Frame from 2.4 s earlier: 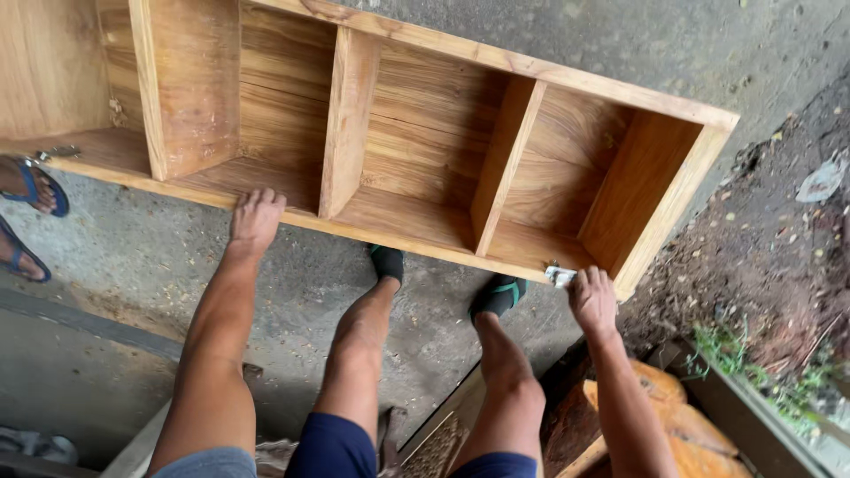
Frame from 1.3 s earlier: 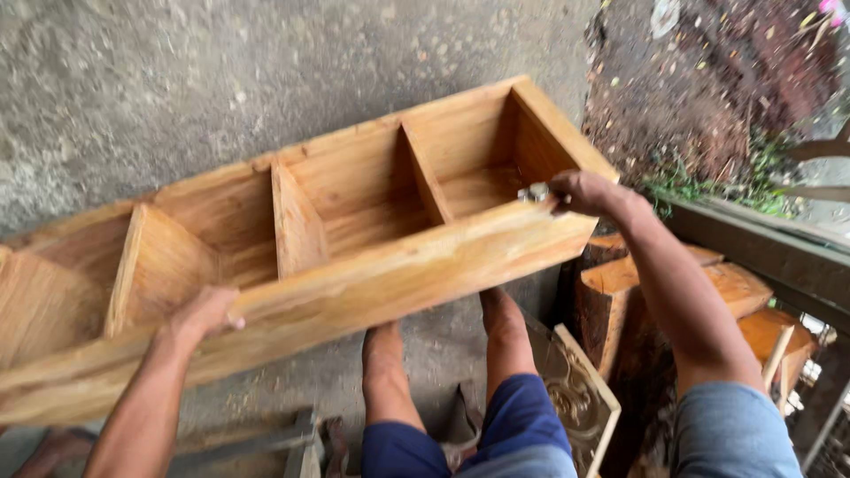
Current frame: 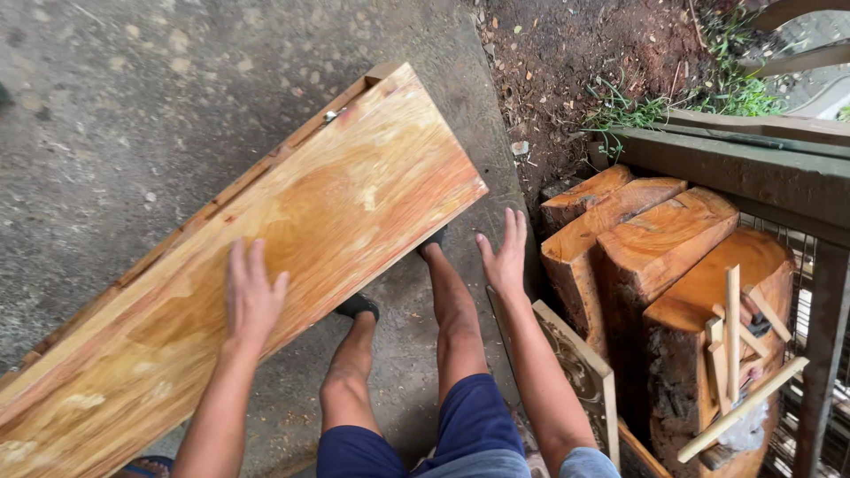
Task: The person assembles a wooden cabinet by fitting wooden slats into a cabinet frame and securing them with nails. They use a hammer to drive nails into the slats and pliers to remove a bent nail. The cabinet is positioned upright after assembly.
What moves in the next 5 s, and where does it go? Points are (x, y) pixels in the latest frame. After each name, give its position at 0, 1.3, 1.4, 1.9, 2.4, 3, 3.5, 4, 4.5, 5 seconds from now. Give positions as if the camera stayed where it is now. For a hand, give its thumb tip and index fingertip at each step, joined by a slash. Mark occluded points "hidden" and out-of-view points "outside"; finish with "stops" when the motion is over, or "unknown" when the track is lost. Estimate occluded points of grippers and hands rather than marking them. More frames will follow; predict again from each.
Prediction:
wooden cabinet with shelves: (239, 285) (286, 237) (286, 240) (303, 253) stops
short pale yellow slat: (715, 348) (715, 348) (715, 348) (715, 348) (715, 348) (715, 348) (717, 350) (716, 363) (654, 378) (665, 408)
flat pinkish wooden slat: (721, 378) (721, 378) (721, 378) (721, 378) (721, 378) (721, 378) (720, 380) (727, 402) (735, 403) (739, 395)
left hand: (284, 271)/(256, 238) (387, 132)/(393, 97) (393, 153)/(399, 126) (376, 378)/(357, 377) (412, 403)/(391, 380) (702, 373)/(726, 363) (708, 357)/(734, 348) (718, 363)/(734, 352) (658, 394)/(640, 382) (657, 449)/(650, 464)
right hand: (478, 239)/(509, 209) (489, 228)/(506, 199) (508, 255)/(524, 227) (533, 412)/(553, 394) outside (724, 451)/(744, 450) (727, 417)/(754, 415) (732, 441)/(749, 438) (729, 448)/(747, 444) (728, 432)/(749, 427)

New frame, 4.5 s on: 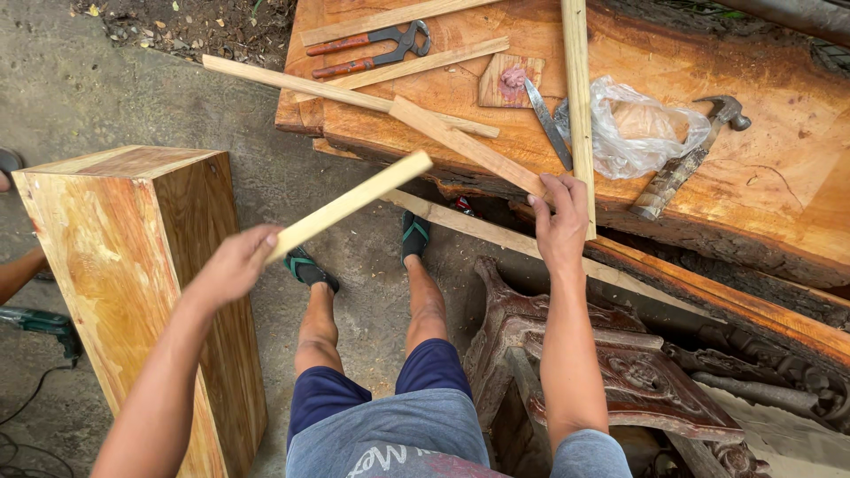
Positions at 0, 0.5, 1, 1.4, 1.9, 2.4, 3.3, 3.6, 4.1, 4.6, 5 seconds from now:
short pale yellow slat: (345, 206) (360, 230) (360, 217) (343, 251) (311, 222) (267, 203) (373, 149) (387, 130) (396, 130) stops
flat pinkish wooden slat: (471, 149) (430, 144) (434, 149) (434, 149) (403, 137) outside outside outside outside outside outside
long thin wooden slat: (351, 97) (351, 97) (351, 97) (351, 97) (351, 97) (351, 97) (375, 32) (396, 23) (396, 23) (339, 4) (358, 8)
thick yellowish wooden slat: (579, 113) (579, 113) (579, 113) (579, 113) (579, 113) (579, 113) (579, 113) (579, 100) (577, 94) (609, 25) (569, 92)
narrow tan wooden slat: (396, 16) (396, 16) (396, 16) (396, 16) (396, 16) (396, 16) (396, 16) (396, 16) (396, 16) (396, 16) outside
left hand: (273, 238)/(281, 234) (329, 285)/(367, 298) (379, 283)/(385, 273) (355, 258)/(348, 235) (313, 228)/(311, 204) (277, 210)/(274, 179) (380, 163)/(405, 139) (404, 144)/(423, 122) (415, 152)/(433, 127) (354, 29)/(370, 8) (409, 8)/outside
right hand: (532, 200)/(543, 178) (473, 191)/(485, 165) (380, 270)/(380, 245) (386, 275)/(390, 254) (475, 164)/(476, 140) outside (458, 51)/(458, 12) (555, 165)/(584, 138) (590, 169)/(608, 147) (644, 119)/(655, 92) (614, 121)/(619, 95)

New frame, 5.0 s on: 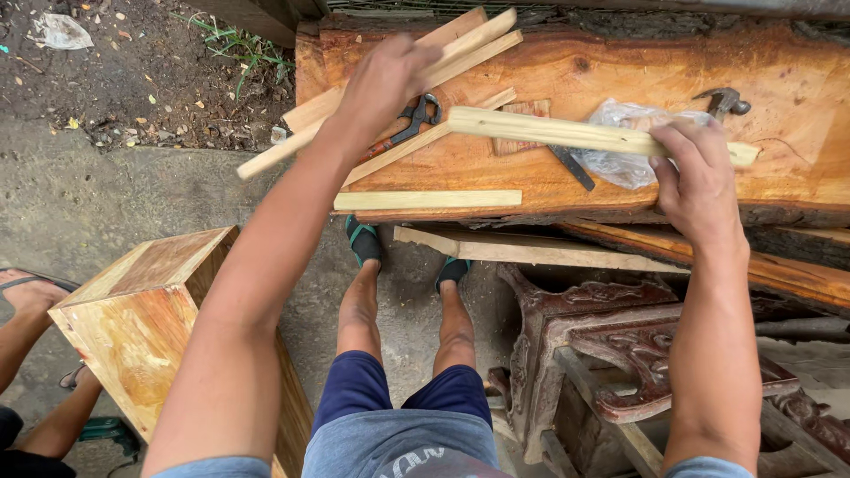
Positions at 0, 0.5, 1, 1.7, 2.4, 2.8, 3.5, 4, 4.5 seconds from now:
flat pinkish wooden slat: (365, 82) (397, 92) (397, 92) (397, 92) (397, 92) (397, 92) hidden hidden hidden
long thin wooden slat: (379, 104) (386, 137) stops
thick yellowish wooden slat: (600, 137) (450, 86) (461, 101) (461, 101) (461, 101) (461, 101) hidden hidden hidden
narrow tan wooden slat: (458, 48) (488, 85) (488, 85) (488, 85) (488, 85) (488, 85) hidden hidden hidden
clear plastic bag of nails: (631, 143) (631, 143) (650, 136) (645, 160) (648, 159) (655, 173) stops
claw hammer with wrapped handle: (717, 117) (717, 117) (717, 117) (717, 117) (717, 117) (717, 117) (705, 149) (757, 194) (677, 266)
small metal nail: hidden hidden hidden hidden hidden (650, 174) (493, 204) (512, 192) (513, 193)
left hand: (418, 82)/(433, 55) (384, 169)/(390, 150) (604, 168)/(644, 144) (461, 217)/(473, 191) (477, 214)/(486, 189) (549, 222)/(549, 205) (496, 205)/(496, 198) (507, 193)/(510, 166) (507, 192)/(515, 170)
right hand: (648, 152)/(650, 132) (512, 92)/(510, 64) (655, 150)/(656, 133) (622, 172)/(624, 162) (617, 155)/(619, 150) (646, 188)/(639, 187) (678, 175)/(703, 165) (735, 209)/(728, 213) (641, 303)/(642, 280)

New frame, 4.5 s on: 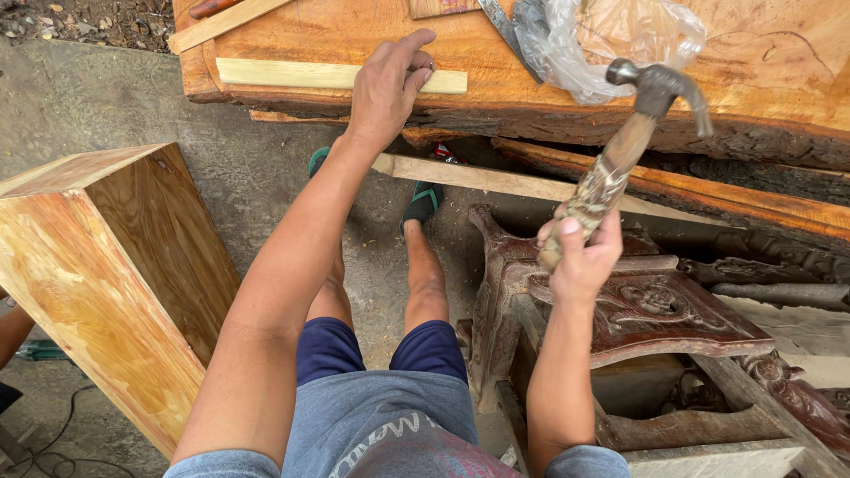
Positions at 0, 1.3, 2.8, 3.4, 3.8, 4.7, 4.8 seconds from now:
claw hammer with wrapped handle: (618, 162) (479, 145) (477, 140) (477, 142) (474, 145) (467, 140) (473, 149)
left hand: (427, 71)/(428, 31) (428, 74)/(430, 37) (428, 77)/(425, 44) (408, 102)/(411, 67) stops
right hand: (570, 212)/(582, 190) (461, 203)/(487, 174) (459, 191)/(493, 157) (461, 201)/(495, 171) (458, 194)/(490, 167) stops

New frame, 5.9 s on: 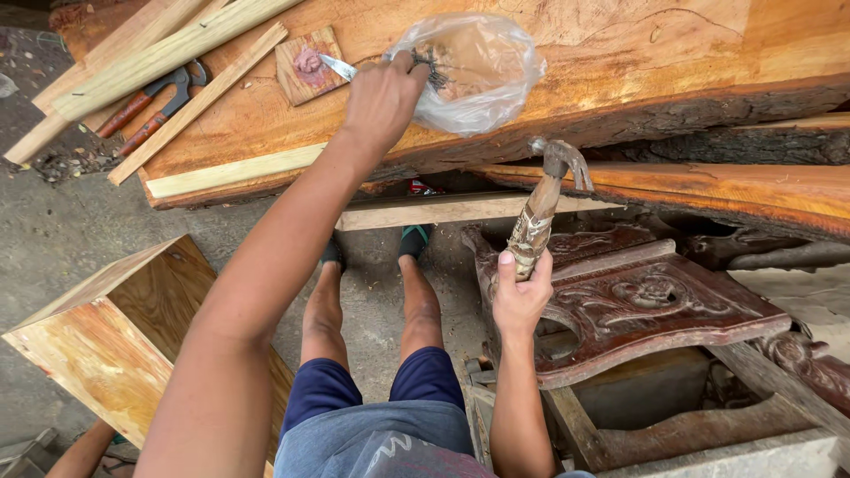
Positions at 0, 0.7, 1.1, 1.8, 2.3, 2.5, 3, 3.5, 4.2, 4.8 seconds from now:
claw hammer with wrapped handle: (539, 210) (545, 221) (533, 223) (412, 238) (361, 253) (354, 254) (340, 255) (333, 257) (325, 258) (314, 256)
small metal nail: hidden (447, 60) (411, 45) (198, 178) (200, 171) (204, 169) (205, 169) (205, 169) (209, 169) (201, 172)
left hand: (404, 87)/(411, 80) (439, 60)/(426, 52) (407, 42)/(394, 42) (200, 184)/(199, 177) (199, 172)/(179, 151) (205, 171)/(183, 150) (206, 172)/(182, 149) (207, 171)/(183, 151) (212, 172)/(191, 154) (207, 176)/(179, 163)
right hand: (505, 253)/(523, 242) (516, 263)/(532, 251) (505, 268)/(519, 256) (395, 289)/(413, 276) (348, 304)/(371, 286) (342, 303)/(365, 286) (330, 305)/(355, 281) (322, 307)/(349, 282) (316, 310)/(340, 285) (304, 310)/(328, 284)

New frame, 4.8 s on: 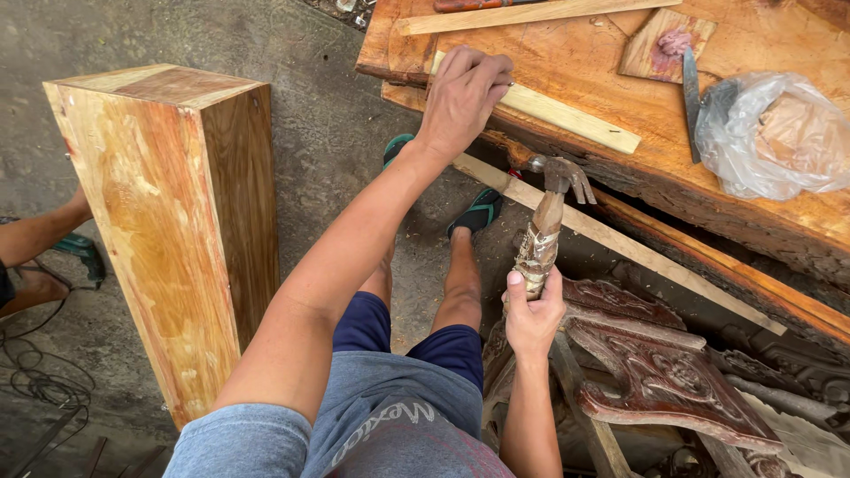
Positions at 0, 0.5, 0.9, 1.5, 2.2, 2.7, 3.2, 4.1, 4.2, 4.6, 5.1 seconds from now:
short pale yellow slat: (535, 104) (535, 104) (535, 104) (535, 104) (534, 95) (542, 79) stops
claw hammer with wrapped handle: (546, 226) (545, 210) (538, 165) (530, 163) (532, 168) (538, 169) (537, 164) (534, 169) (540, 165) (562, 175) (561, 170)
small metal nail: (510, 84) (509, 86) (511, 85) (507, 89) hidden hidden (510, 87) (463, 70) (458, 68) (464, 65) (496, 70)
left hand: (502, 89)/(506, 64) (503, 87)/(505, 68) (504, 89)/(508, 69) (503, 90)/(505, 71) (478, 104)/(490, 61) (447, 90)/(441, 44) (502, 90)/(506, 77) (449, 57)/(452, 51) (455, 67)/(456, 61) (460, 63)/(461, 52) (491, 72)/(501, 43)
right hand: (513, 271)/(532, 255) (512, 255)/(534, 240) (506, 219)/(543, 197) (504, 213)/(539, 192) (503, 219)/(539, 200) (508, 219)/(544, 200) (510, 209)/(546, 194) (507, 209)/(539, 198) (514, 212)/(545, 199) (528, 215)/(556, 206) (524, 213)/(553, 206)

